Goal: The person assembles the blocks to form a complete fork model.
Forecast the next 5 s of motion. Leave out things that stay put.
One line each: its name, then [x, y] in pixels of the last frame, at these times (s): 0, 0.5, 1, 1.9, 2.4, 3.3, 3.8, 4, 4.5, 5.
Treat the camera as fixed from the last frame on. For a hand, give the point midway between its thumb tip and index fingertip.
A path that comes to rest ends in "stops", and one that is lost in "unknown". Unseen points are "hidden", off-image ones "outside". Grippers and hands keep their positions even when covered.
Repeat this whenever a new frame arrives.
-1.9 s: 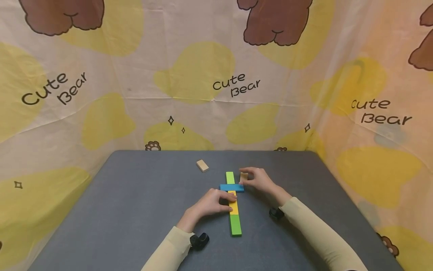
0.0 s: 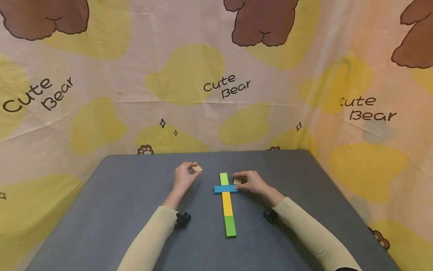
small plain wooden block: [196, 168] [196, 167] [197, 167] [200, 168] [205, 173] [211, 177] [212, 179] [212, 179] [212, 179] hidden
left hand: [196, 169] [192, 168] [192, 168] [196, 169] [200, 173] [207, 177] stops

